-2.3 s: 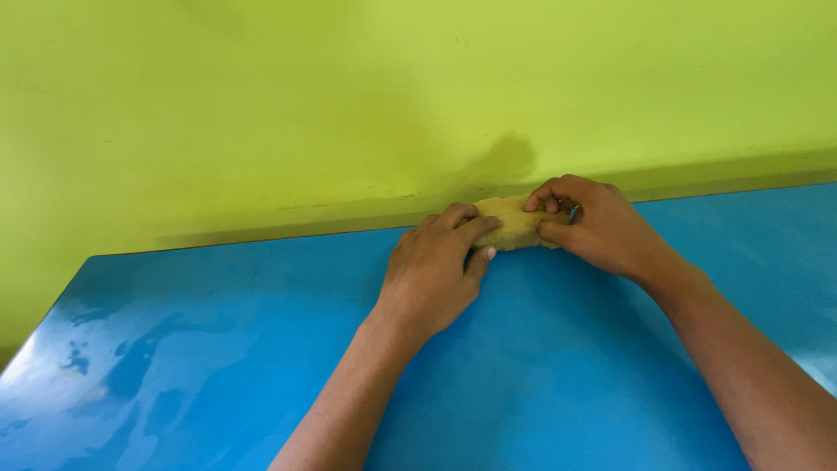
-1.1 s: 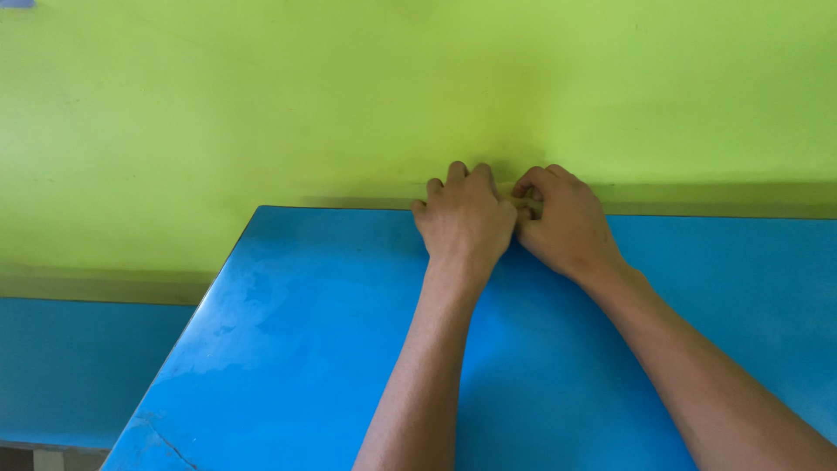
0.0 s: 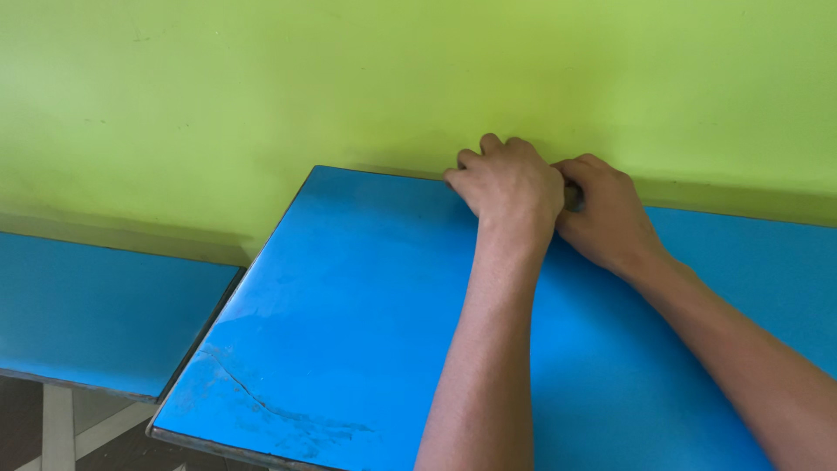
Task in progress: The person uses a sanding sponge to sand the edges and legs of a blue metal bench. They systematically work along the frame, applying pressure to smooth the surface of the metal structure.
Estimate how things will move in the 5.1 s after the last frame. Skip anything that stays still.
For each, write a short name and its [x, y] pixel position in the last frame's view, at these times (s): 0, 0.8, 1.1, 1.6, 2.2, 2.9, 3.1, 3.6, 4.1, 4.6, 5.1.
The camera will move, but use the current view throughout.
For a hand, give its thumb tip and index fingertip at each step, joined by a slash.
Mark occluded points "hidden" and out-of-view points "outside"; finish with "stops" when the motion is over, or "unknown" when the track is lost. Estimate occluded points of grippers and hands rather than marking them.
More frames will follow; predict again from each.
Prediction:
yellow sanding sponge: [568, 194] [520, 194] [363, 257] [463, 201] [348, 203] [395, 187] [345, 204] [440, 192] [332, 226] [323, 226] [321, 220]
left hand: [542, 177]/[511, 165] [499, 211]/[498, 179] [336, 285]/[346, 255] [428, 205]/[444, 182] [338, 215]/[325, 196] [367, 217]/[373, 181] [337, 229]/[314, 193] [418, 229]/[423, 191] [308, 254]/[305, 226] [302, 243]/[307, 227] [301, 251]/[305, 231]
right hand: [551, 205]/[548, 177] [541, 204]/[529, 180] [406, 314]/[379, 261] [493, 214]/[479, 189] [371, 219]/[358, 200] [428, 193]/[412, 170] [370, 230]/[353, 196] [474, 196]/[458, 171] [357, 249]/[330, 217] [350, 234]/[326, 205] [346, 238]/[323, 209]

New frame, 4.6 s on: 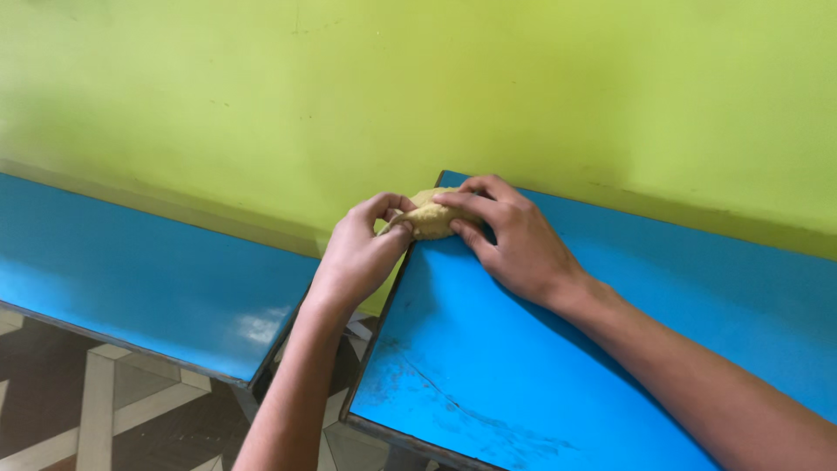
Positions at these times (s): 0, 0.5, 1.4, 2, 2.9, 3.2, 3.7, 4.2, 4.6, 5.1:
yellow sanding sponge: [429, 213] [428, 207] [479, 196] [490, 188] [495, 208] [475, 231] [487, 218] [481, 232] [470, 284] [470, 248]
left hand: [405, 225]/[408, 211] [401, 232]/[407, 215] [475, 224]/[466, 207] [480, 214]/[474, 199] [476, 223]/[474, 210] [463, 246]/[460, 236] [472, 236]/[466, 225] [468, 259]/[469, 245] [447, 308]/[453, 293] [448, 272]/[450, 257]
right hand: [456, 225]/[440, 195] [452, 228]/[434, 197] [490, 187]/[473, 180] [500, 176]/[484, 173] [515, 191]/[500, 186] [489, 216]/[476, 218] [506, 213]/[491, 206] [492, 218]/[489, 220] [479, 268]/[487, 267] [475, 222]/[473, 230]

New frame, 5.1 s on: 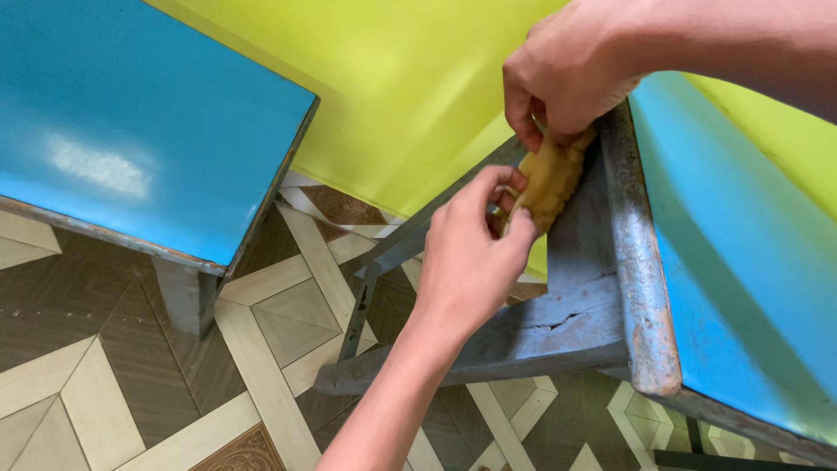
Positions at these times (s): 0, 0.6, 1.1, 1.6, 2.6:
yellow sanding sponge: [551, 178] [545, 289] [471, 355] [513, 328] [428, 343]
left hand: [524, 213]/[517, 185] [508, 332]/[508, 298] [450, 380]/[449, 349] [486, 357]/[484, 317] [446, 355]/[448, 314]
right hand: [565, 137]/[539, 146] [579, 260]/[549, 257] [512, 328]/[498, 325] [557, 305]/[535, 293] [492, 347]/[488, 333]

